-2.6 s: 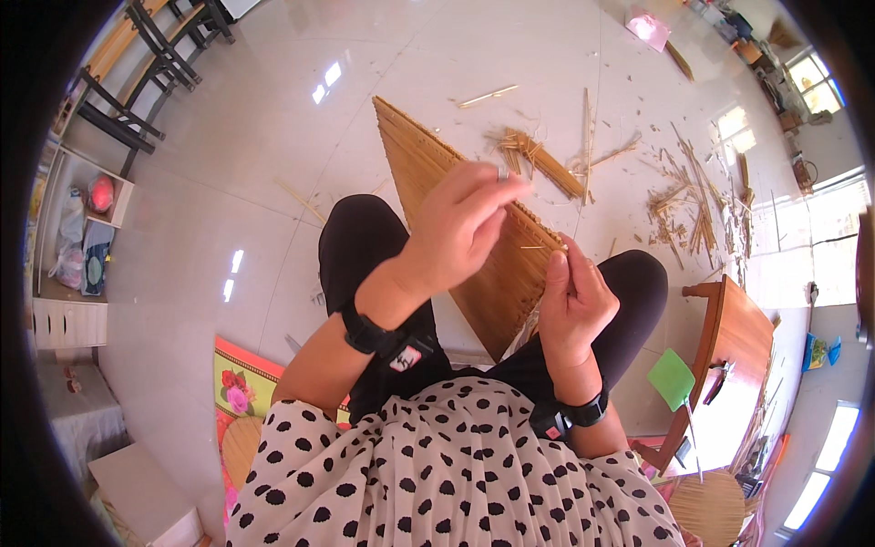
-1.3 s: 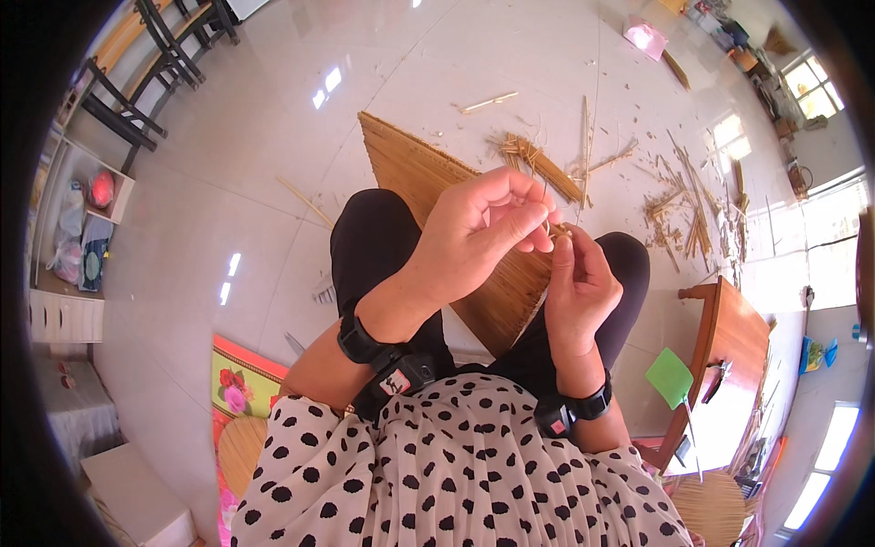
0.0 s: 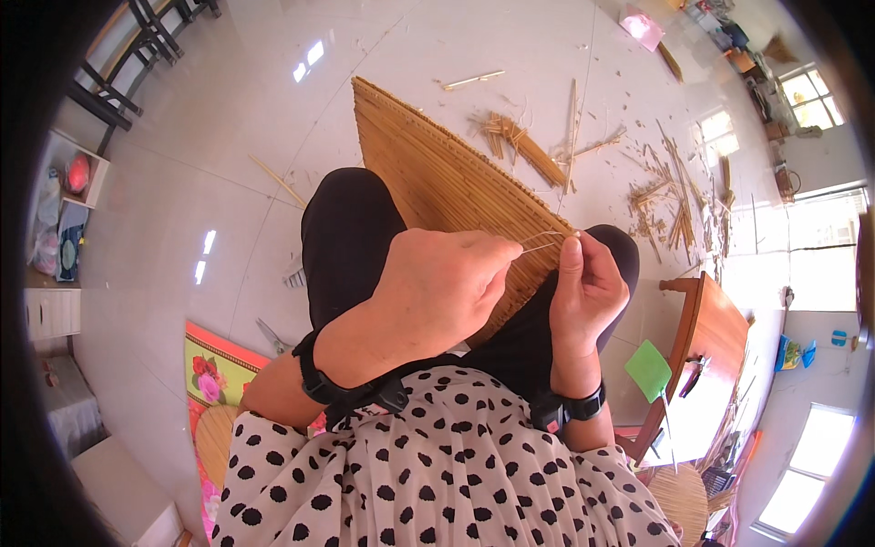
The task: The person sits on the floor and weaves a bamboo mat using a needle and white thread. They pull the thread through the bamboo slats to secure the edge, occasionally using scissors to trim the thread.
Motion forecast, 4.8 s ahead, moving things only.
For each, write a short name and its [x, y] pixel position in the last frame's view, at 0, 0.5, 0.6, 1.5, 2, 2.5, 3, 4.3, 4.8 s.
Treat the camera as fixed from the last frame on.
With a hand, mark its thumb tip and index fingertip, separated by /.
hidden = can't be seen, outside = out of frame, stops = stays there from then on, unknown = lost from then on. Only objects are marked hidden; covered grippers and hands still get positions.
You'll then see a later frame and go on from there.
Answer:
bamboo slat mat: [448, 191] [446, 190] [446, 190] [447, 215] [420, 220] [418, 232] stops
metal sewing needle: [537, 248] [538, 244] [538, 244] [491, 258] [403, 308] [377, 338] [370, 335] hidden hidden
white thread: [545, 234] [545, 233] [545, 234] [497, 247] [413, 295] [375, 330] [367, 330] [377, 321] [377, 322]
left hand: [497, 262]/[514, 244] [496, 262]/[513, 245] [496, 262]/[513, 245] [454, 267]/[476, 255] [375, 315]/[403, 303] [350, 346]/[380, 326] [347, 354]/[376, 331] [364, 336]/[379, 322] [368, 344]/[373, 329]
right hand: [565, 237]/[569, 234] [566, 237]/[570, 233] [565, 237]/[569, 234] [506, 260]/[524, 241] [438, 319]/[457, 285] [418, 351]/[432, 308] [411, 352]/[423, 307] [413, 350]/[425, 302] [415, 345]/[430, 307]

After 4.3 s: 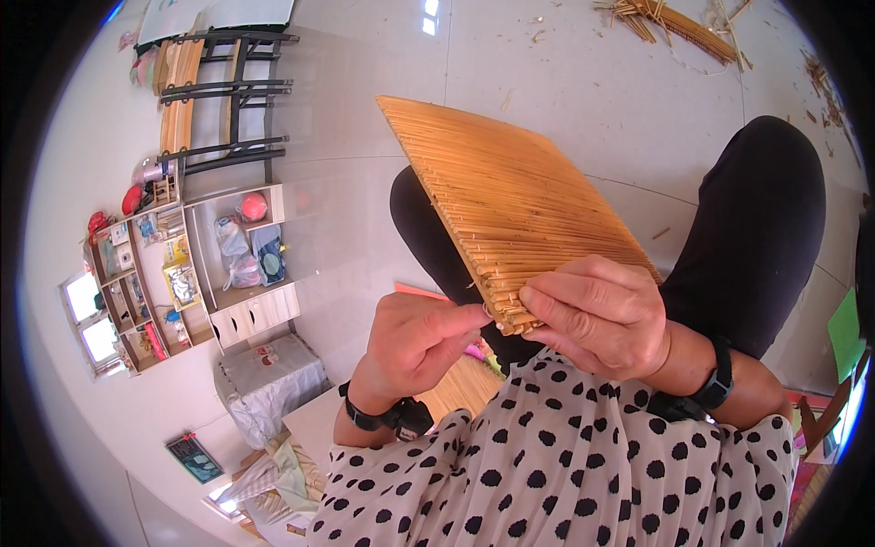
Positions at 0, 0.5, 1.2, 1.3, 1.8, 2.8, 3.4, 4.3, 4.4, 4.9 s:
bamboo slat mat: [510, 202] [511, 200] [512, 201] [512, 201] [513, 200] [512, 201] [506, 199] [458, 172] [466, 169] [456, 165]
metal sewing needle: hidden hidden hidden hidden hidden hidden [554, 282] [617, 211] [617, 209] [618, 197]
left hand: [477, 325]/[483, 315] [481, 333]/[481, 320] [465, 334]/[486, 318] [464, 333]/[487, 317] [469, 329]/[492, 309] [470, 320]/[492, 307] [501, 310]/[478, 296] [537, 249]/[533, 246] [528, 241]/[529, 247] [547, 236]/[536, 227]
right hand: [533, 336]/[528, 291] [533, 331]/[534, 296] [531, 335]/[530, 304] [530, 335]/[529, 304] [535, 326]/[533, 295] [535, 328]/[530, 300] [536, 322]/[535, 294] [594, 256]/[599, 231] [597, 251]/[603, 225] [607, 235]/[606, 207]

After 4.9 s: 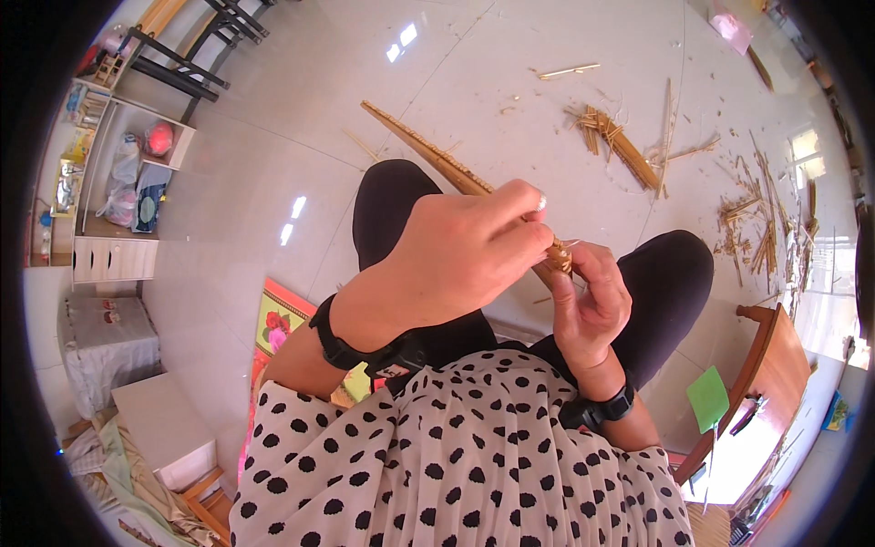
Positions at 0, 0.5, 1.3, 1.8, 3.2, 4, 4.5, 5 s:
bamboo slat mat: [458, 174] [539, 231] [617, 121] [626, 175] [653, 223] [623, 233] [622, 222] [619, 218]
metal sewing needle: [573, 242] [591, 204] [616, 188] [631, 178] [650, 211] [533, 113] [440, 62] [552, 161]
white thread: hidden [543, 238] [623, 118] hidden [686, 252] [635, 226] [574, 204] [625, 250]
left hand: [522, 251]/[532, 237] [537, 214]/[545, 206] [572, 143]/[564, 125] [603, 253]/[605, 218] [657, 217]/[660, 222] [559, 120]/[580, 131] [429, 82]/[451, 85] [570, 168]/[579, 170]
right hand: [552, 267]/[565, 245] [569, 244]/[574, 222] [610, 189]/[615, 170] [614, 242]/[647, 228] [693, 282]/[710, 277] [665, 272]/[690, 270] [666, 277]/[688, 269] [674, 275]/[698, 266]

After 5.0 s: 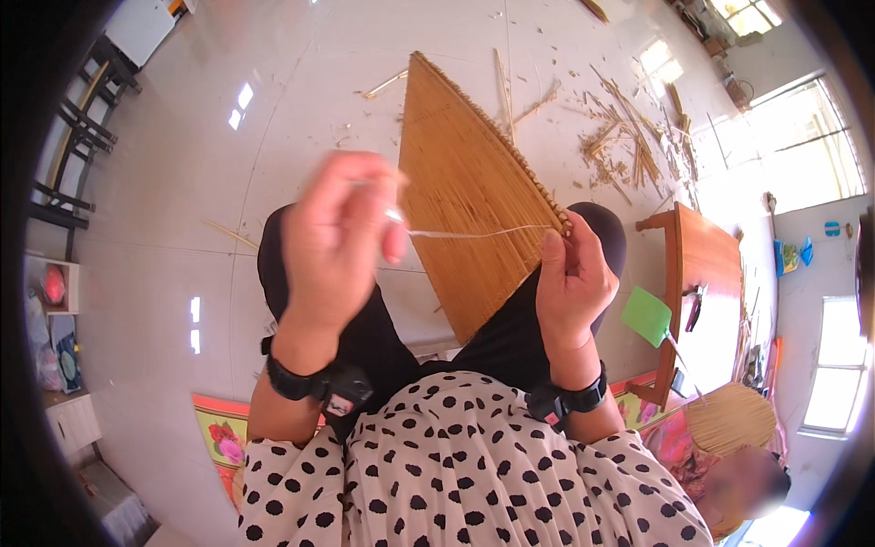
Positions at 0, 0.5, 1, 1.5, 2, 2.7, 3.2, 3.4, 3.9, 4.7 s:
bamboo slat mat: [468, 202] [473, 177] [472, 178] [477, 184] [473, 181] [470, 182] [471, 184] [471, 184] [468, 182] [459, 179]
metal sewing needle: [364, 182] [543, 191] [553, 230] [548, 245] [543, 251] [537, 257] [538, 256] [537, 257] [536, 255] [525, 255]
white thread: [472, 235] [538, 222] [555, 237] [554, 243] [546, 251] [540, 254] [540, 255] [540, 255] hidden hidden
left hand: [383, 181]/[394, 178] [515, 227]/[519, 211] [546, 228]/[546, 241] [501, 268]/[525, 247] [499, 276]/[512, 255] [488, 282]/[516, 258] [486, 280]/[515, 259] [486, 278]/[514, 257] [480, 274]/[505, 257] [472, 271]/[489, 262]
right hand: [546, 231]/[568, 211] [541, 238]/[568, 215] [554, 240]/[571, 224] [555, 255]/[575, 239] [555, 258]/[572, 242] [550, 259]/[565, 241] [550, 256]/[567, 240] [548, 259]/[562, 242] [542, 261]/[560, 239] [523, 269]/[547, 237]

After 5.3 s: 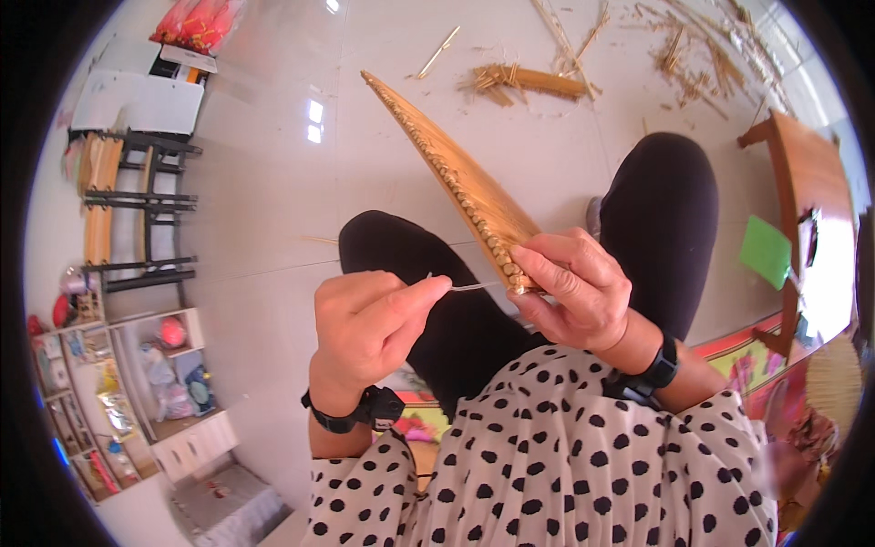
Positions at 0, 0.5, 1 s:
bamboo slat mat: [465, 191] [475, 206] [475, 190]
metal sewing needle: [472, 286] [454, 311] [494, 286]
left hand: [421, 294]/[444, 278] [410, 328]/[431, 309] [440, 315]/[469, 287]
right hand: [517, 286]/[513, 248] [499, 305]/[502, 272] [523, 280]/[532, 246]

